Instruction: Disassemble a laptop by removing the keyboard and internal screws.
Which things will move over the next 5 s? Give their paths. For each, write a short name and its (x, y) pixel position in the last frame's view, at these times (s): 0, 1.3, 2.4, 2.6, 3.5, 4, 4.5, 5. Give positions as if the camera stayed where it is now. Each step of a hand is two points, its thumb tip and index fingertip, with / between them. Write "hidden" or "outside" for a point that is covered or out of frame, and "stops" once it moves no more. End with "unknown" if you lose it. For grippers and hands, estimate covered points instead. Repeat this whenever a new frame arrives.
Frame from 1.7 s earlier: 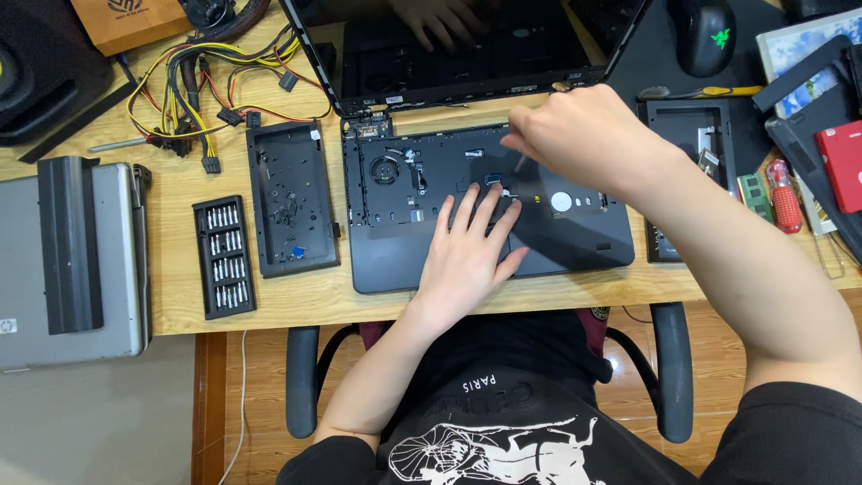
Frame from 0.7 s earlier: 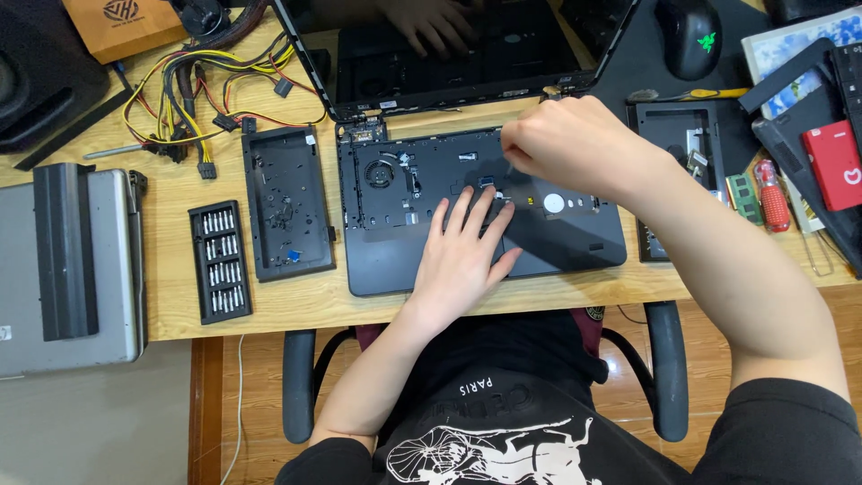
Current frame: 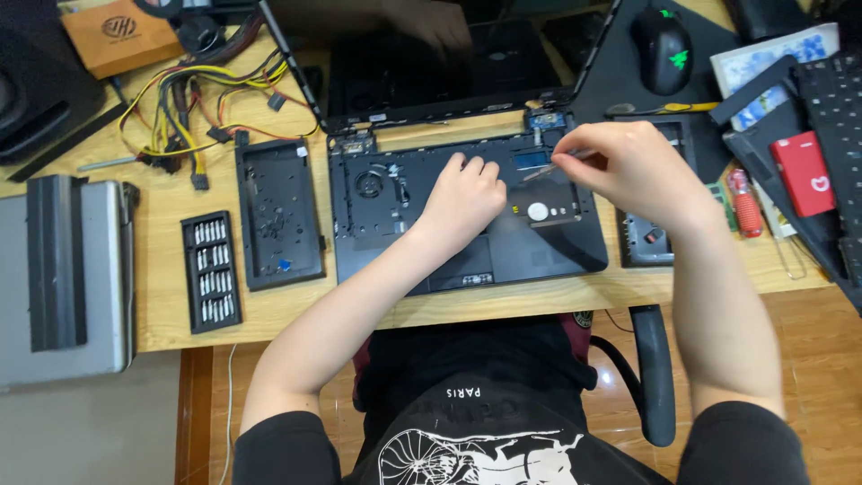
silver precision screwdriver: (555, 166) (580, 192) (580, 188) (579, 189) (575, 186) (588, 180) (583, 187) (448, 204)
left hand: (484, 194)/(483, 195) (488, 192)/(484, 191) (480, 190)/(482, 185) (479, 190)/(482, 183) (379, 185)/(374, 183) (261, 202)/(256, 200) (259, 203)/(258, 201) (408, 283)/(401, 264)
right hand: (557, 166)/(558, 154) (598, 186)/(597, 187) (599, 185)/(596, 184) (596, 186)/(594, 183) (596, 185)/(595, 188) (605, 176)/(601, 182) (599, 181)/(599, 184) (458, 194)/(454, 182)

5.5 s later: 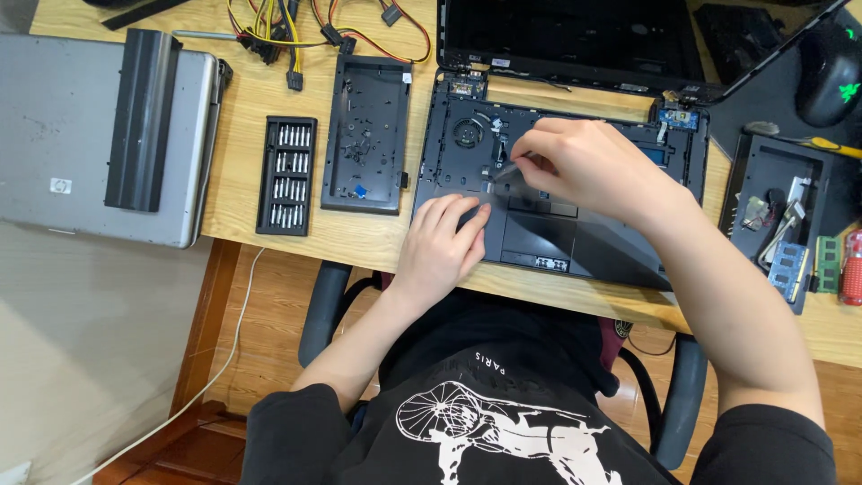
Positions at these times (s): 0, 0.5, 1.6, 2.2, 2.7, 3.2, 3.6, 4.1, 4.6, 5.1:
left hand: (479, 233)/(484, 207) (479, 232)/(486, 207) (501, 174)/(498, 159) (495, 163)/(497, 150) (497, 174)/(499, 157) (494, 171)/(481, 148) (494, 172)/(484, 149) (499, 184)/(497, 160) (497, 183)/(484, 160) (492, 181)/(492, 152)
right hand: (526, 170)/(522, 156) (523, 165)/(522, 154) (487, 155)/(507, 145) (479, 147)/(501, 138) (497, 162)/(492, 141) (486, 164)/(486, 141) (491, 168)/(486, 140) (499, 169)/(483, 141) (491, 173)/(498, 141) (493, 177)/(468, 130)

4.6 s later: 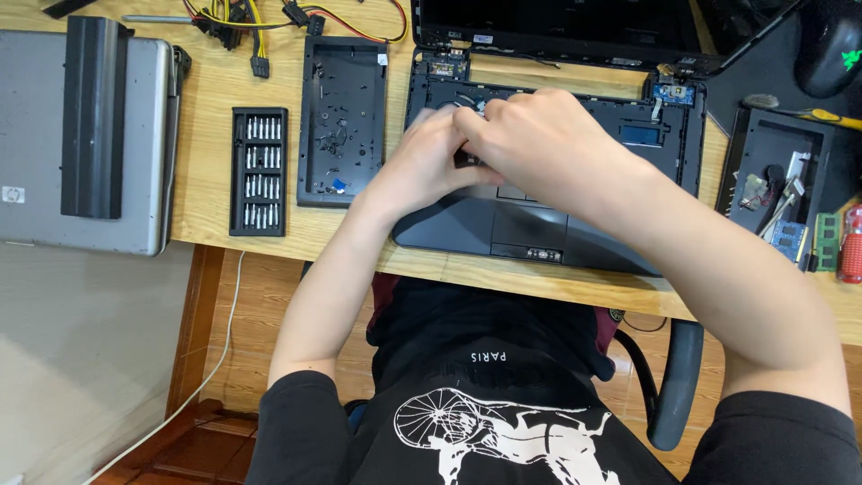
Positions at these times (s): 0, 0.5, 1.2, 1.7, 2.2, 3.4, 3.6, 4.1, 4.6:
silver precision screwdriver: hidden hidden (513, 144) (653, 209) (648, 195) (426, 156) (424, 162) hidden hidden
left hand: (488, 170)/(473, 146) (482, 168)/(482, 138) (477, 172)/(474, 162) (457, 143)/(434, 144) (321, 120)/(317, 112) (422, 231)/(419, 204) (424, 233)/(421, 205) (422, 230)/(422, 201) (415, 164)/(414, 150)
right hand: (480, 162)/(488, 126) (483, 167)/(455, 118) (545, 149)/(528, 134) (668, 224)/(660, 207) (663, 207)/(658, 195) (442, 156)/(437, 141) (438, 159)/(435, 145) (426, 158)/(412, 138) (418, 139)/(413, 123)

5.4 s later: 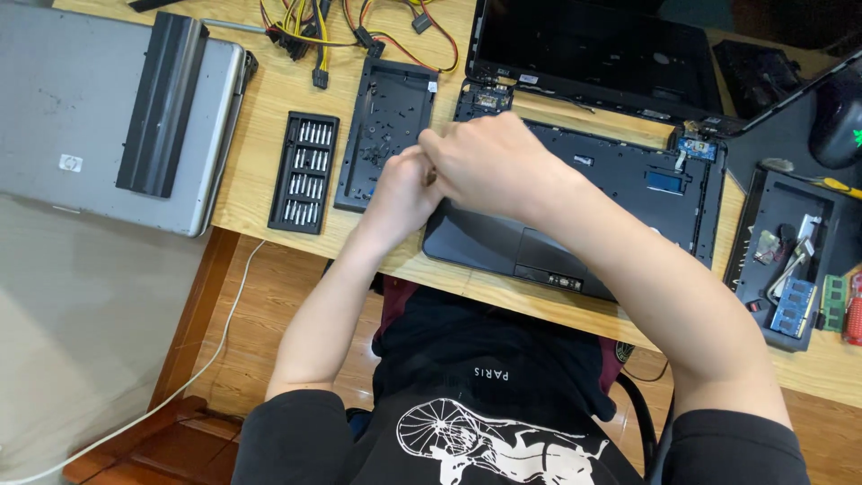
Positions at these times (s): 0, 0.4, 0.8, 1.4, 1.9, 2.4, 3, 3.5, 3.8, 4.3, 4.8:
left hand: (453, 179)/(443, 169) (448, 179)/(446, 172) (450, 180)/(444, 170) (454, 169)/(446, 153) (446, 184)/(449, 169) (455, 180)/(448, 169) (463, 186)/(450, 171) (458, 188)/(459, 173) (461, 185)/(456, 158) (465, 186)/(454, 162) (463, 188)/(460, 167)
right hand: (444, 175)/(445, 153) (448, 176)/(445, 153) (456, 184)/(443, 150) (439, 169)/(450, 136) (440, 183)/(441, 149) (461, 186)/(432, 146) (459, 178)/(442, 143) (460, 188)/(442, 144) (463, 178)/(448, 142) (458, 187)/(452, 149) (467, 187)/(460, 158)

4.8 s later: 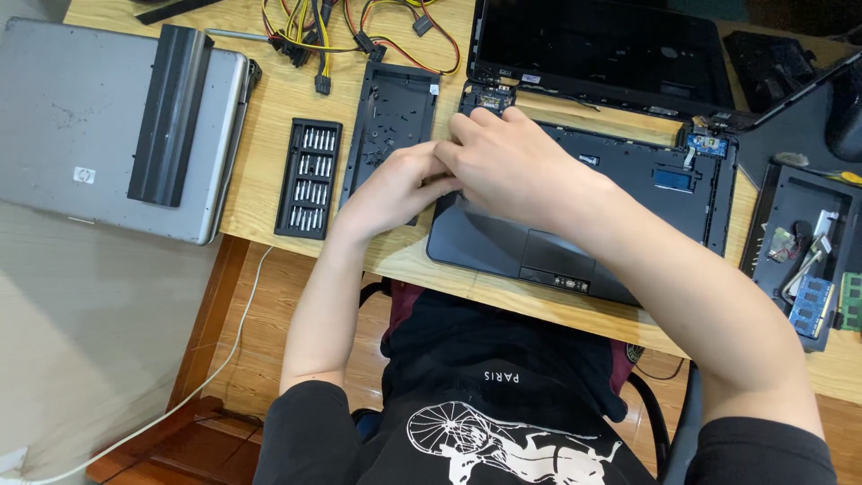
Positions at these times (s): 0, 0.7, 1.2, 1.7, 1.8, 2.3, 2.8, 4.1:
silver precision screwdriver: hidden hidden (534, 130) (483, 91) (483, 91) hidden hidden hidden
left hand: (462, 184)/(459, 164) (449, 194)/(453, 187) (455, 176)/(454, 165) (452, 172)/(460, 142) (452, 173)/(460, 143) (453, 171)/(462, 140) (478, 103)/(471, 92) (470, 93)/(475, 78)
right hand: (466, 184)/(458, 155) (485, 160)/(498, 155) (543, 131)/(538, 118) (494, 80)/(496, 71) (494, 81)/(495, 73) (472, 84)/(486, 77) (470, 66)/(487, 61) (469, 78)/(456, 35)

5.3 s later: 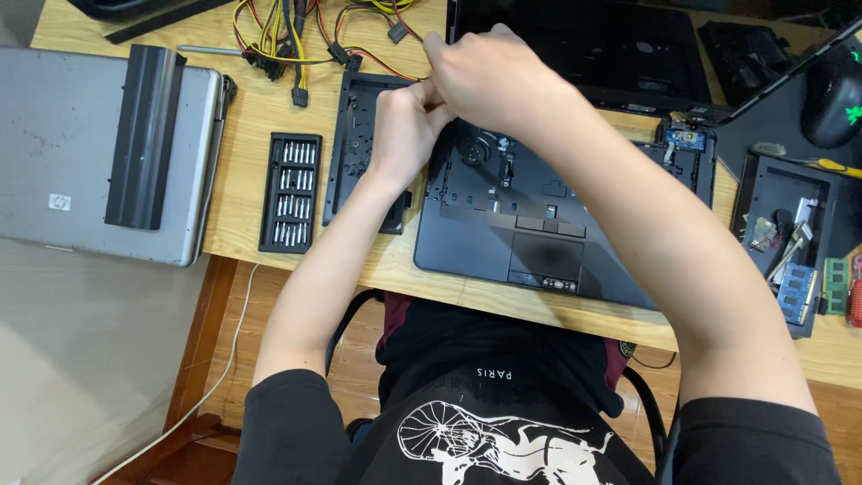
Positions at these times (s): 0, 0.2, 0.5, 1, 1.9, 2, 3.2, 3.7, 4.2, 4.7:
right hand: (449, 94)/(447, 60) (451, 94)/(447, 59) (447, 98)/(436, 60) (447, 92)/(438, 61) (455, 97)/(457, 72) (454, 97)/(459, 62) (465, 100)/(463, 78) (457, 105)/(460, 94) (466, 102)/(466, 90) (452, 104)/(460, 88)

